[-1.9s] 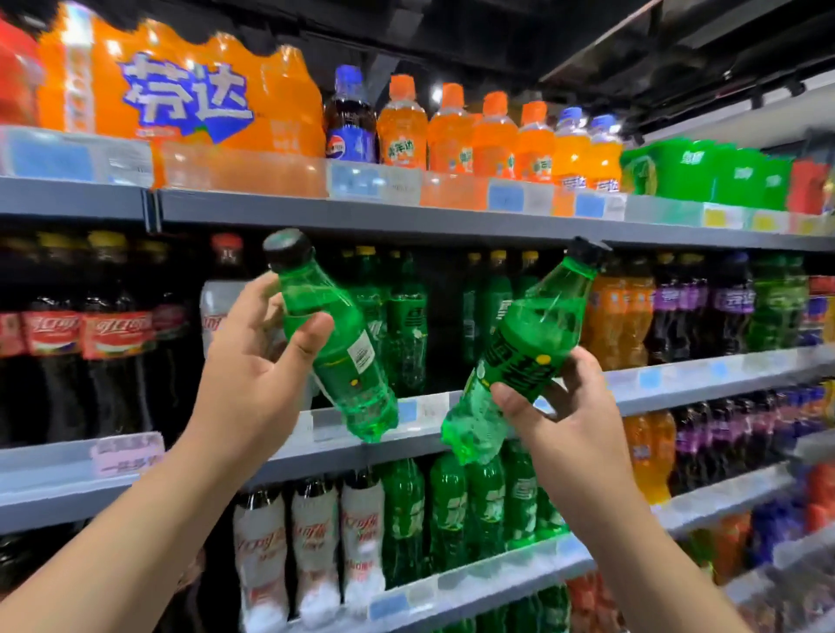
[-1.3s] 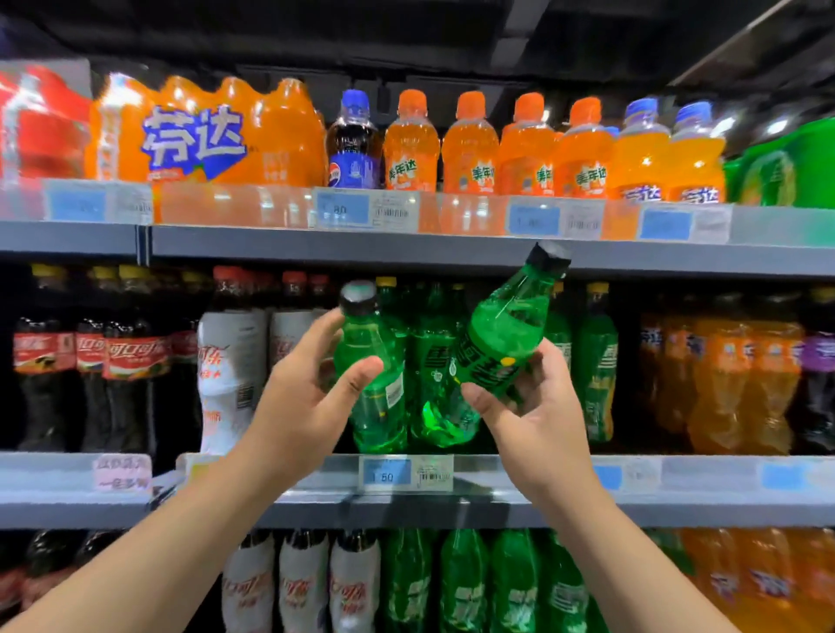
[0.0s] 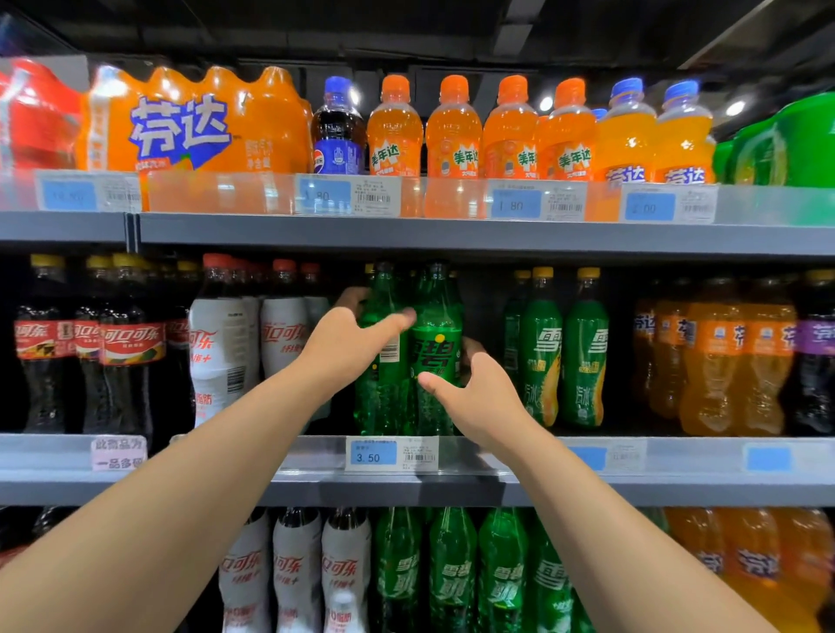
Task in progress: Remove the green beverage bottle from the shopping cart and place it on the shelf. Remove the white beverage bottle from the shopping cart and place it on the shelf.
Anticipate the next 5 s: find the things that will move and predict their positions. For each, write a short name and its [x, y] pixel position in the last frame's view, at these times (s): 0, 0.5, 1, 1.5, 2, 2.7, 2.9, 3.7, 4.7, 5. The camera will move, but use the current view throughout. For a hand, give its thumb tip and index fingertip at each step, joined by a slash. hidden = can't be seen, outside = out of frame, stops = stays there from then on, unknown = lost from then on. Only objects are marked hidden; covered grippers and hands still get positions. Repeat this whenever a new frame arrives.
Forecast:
green Sprite bottle with black cap: [437, 352] [434, 352] [432, 350] [430, 353] [427, 354] [429, 351] [427, 349] [418, 353] stops
left hand: [408, 317]/[374, 297] [379, 335]/[372, 303] [389, 366]/[365, 308] [371, 374]/[360, 324] [368, 370]/[355, 325] [365, 375]/[353, 329] [366, 375]/[355, 331] [275, 453]/[288, 392] unknown
right hand: [424, 369]/[457, 373] [424, 369]/[457, 365] [421, 368]/[461, 334] [421, 369]/[457, 340] [409, 373]/[459, 333] [417, 390]/[458, 337] [415, 391]/[453, 344] [364, 451]/[377, 393] unknown

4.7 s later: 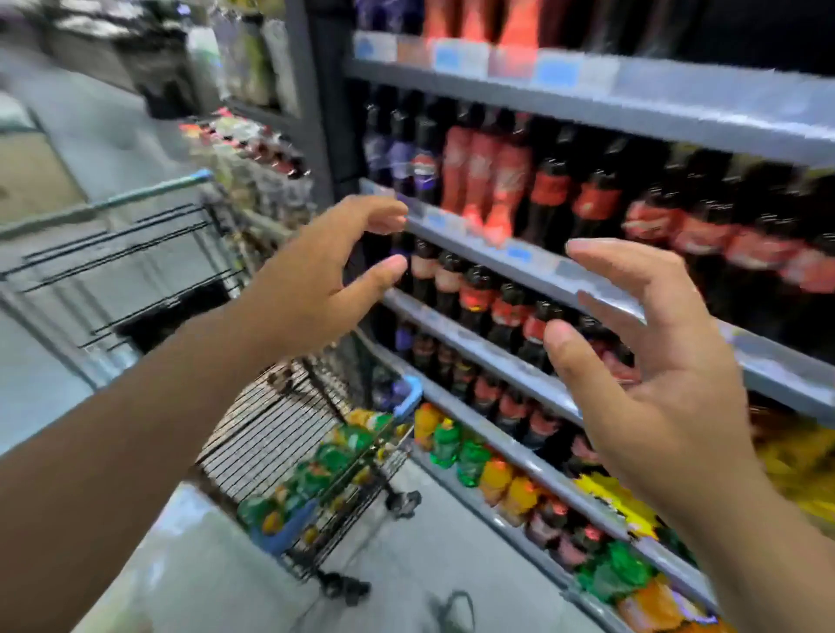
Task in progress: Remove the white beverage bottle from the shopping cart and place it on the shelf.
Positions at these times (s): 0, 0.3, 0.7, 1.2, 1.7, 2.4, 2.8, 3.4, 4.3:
white Coca-Cola bottle with red cap: hidden hidden hidden [208, 324] [239, 373] [259, 384] [285, 341] [303, 308] hidden
left hand: [396, 256]/[397, 215] [253, 288]/[256, 262] [202, 290]/[204, 271] [218, 324]/[219, 308] [234, 388]/[231, 375] [250, 392]/[253, 379] [285, 355]/[296, 335] [279, 325]/[342, 253] outside
right hand: [557, 325]/[565, 259] [341, 333]/[348, 296] [273, 306]/[285, 280] [227, 306]/[246, 290] [246, 347]/[255, 337] [287, 365]/[297, 356] [288, 366]/[310, 350] [286, 359]/[329, 318] unknown

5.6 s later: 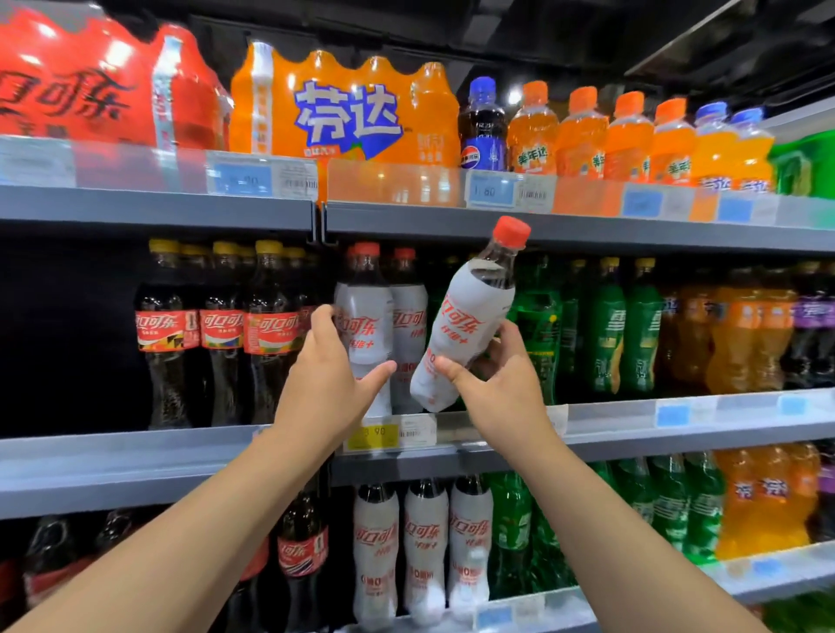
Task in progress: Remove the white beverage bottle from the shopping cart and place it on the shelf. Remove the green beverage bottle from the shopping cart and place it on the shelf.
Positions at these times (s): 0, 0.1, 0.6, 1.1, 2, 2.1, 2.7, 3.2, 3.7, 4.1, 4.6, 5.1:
white Coca-Cola bottle with red cap: [466, 317] [456, 320] [416, 332] stops
left hand: [391, 362]/[332, 307] [389, 363]/[333, 309] [381, 365]/[332, 309] [383, 365]/[332, 309] [231, 586]/[223, 516] outside/[146, 568] unknown
right hand: [436, 363]/[466, 323] [427, 367]/[452, 328] [404, 370]/[424, 352] [408, 368]/[420, 355] [367, 525]/[350, 466] [316, 569]/[302, 506] unknown

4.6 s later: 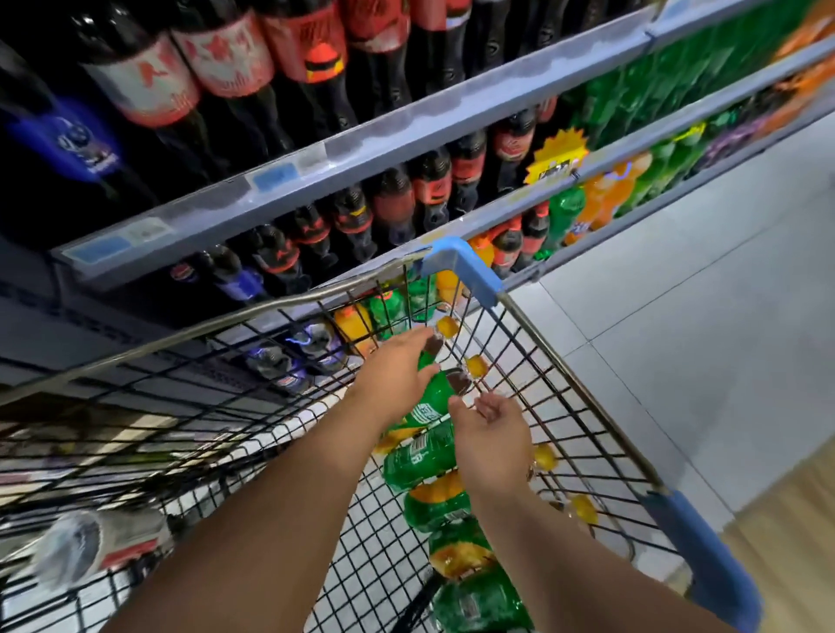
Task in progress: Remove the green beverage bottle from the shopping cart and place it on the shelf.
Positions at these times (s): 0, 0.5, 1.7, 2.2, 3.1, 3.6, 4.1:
right hand: [451, 396]/[477, 392] [453, 362]/[468, 383] unknown

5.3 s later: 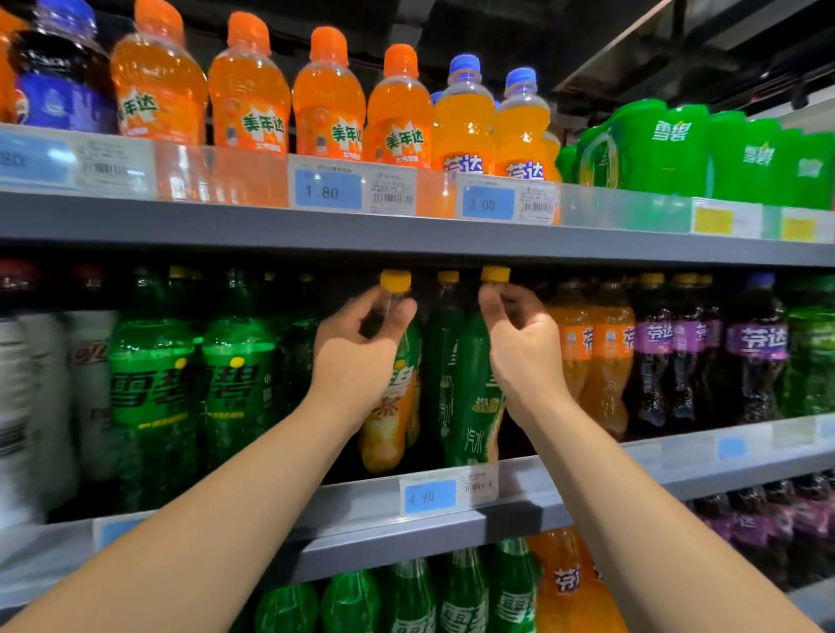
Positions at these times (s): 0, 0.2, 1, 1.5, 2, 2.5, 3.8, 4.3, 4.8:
green Sprite tea bottle with yellow cap: [390, 378] [388, 378] [391, 374] [401, 373] [401, 365] stops
green Sprite tea bottle with yellow cap: [479, 376] [469, 374] [476, 372] [462, 369] stops
left hand: [407, 297]/[406, 294] [397, 285]/[396, 285] [424, 405]/[356, 350] [434, 407]/[386, 370] [415, 410]/[381, 350] [154, 614]/[182, 519] unknown
right hand: [480, 289]/[484, 284] [451, 311]/[470, 285] [463, 420]/[484, 379] [451, 420]/[470, 371] [475, 404]/[490, 351] [296, 573]/[290, 483] unknown

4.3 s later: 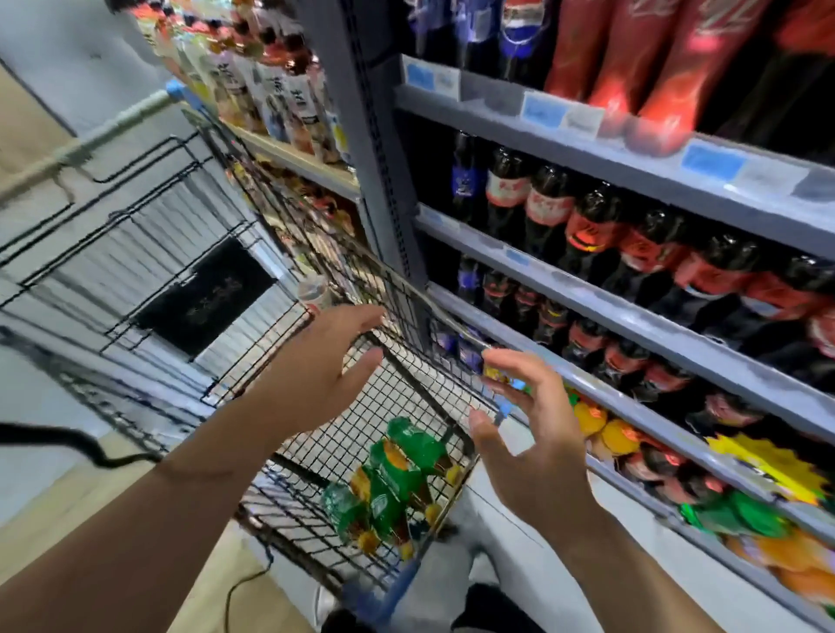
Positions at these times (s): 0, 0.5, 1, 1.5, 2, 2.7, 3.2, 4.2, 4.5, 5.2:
green Sprite tea bottle with yellow cap: [420, 448] [420, 448] [420, 448] [428, 456] [416, 439] [373, 412] hidden hidden hidden hidden
green Sprite tea bottle with yellow cap: [399, 475] [399, 475] [399, 475] [400, 475] [396, 468] [358, 474] hidden hidden hidden hidden
left hand: [377, 348]/[381, 306] [411, 343]/[421, 322] [428, 440]/[460, 423] [412, 467]/[459, 458] [404, 452]/[441, 450] [367, 447]/[429, 388] unknown
right hand: [474, 404]/[484, 356] [401, 426]/[421, 411] [393, 441]/[409, 459] [418, 472]/[420, 518] [408, 472]/[417, 483] [385, 475]/[402, 460] unknown

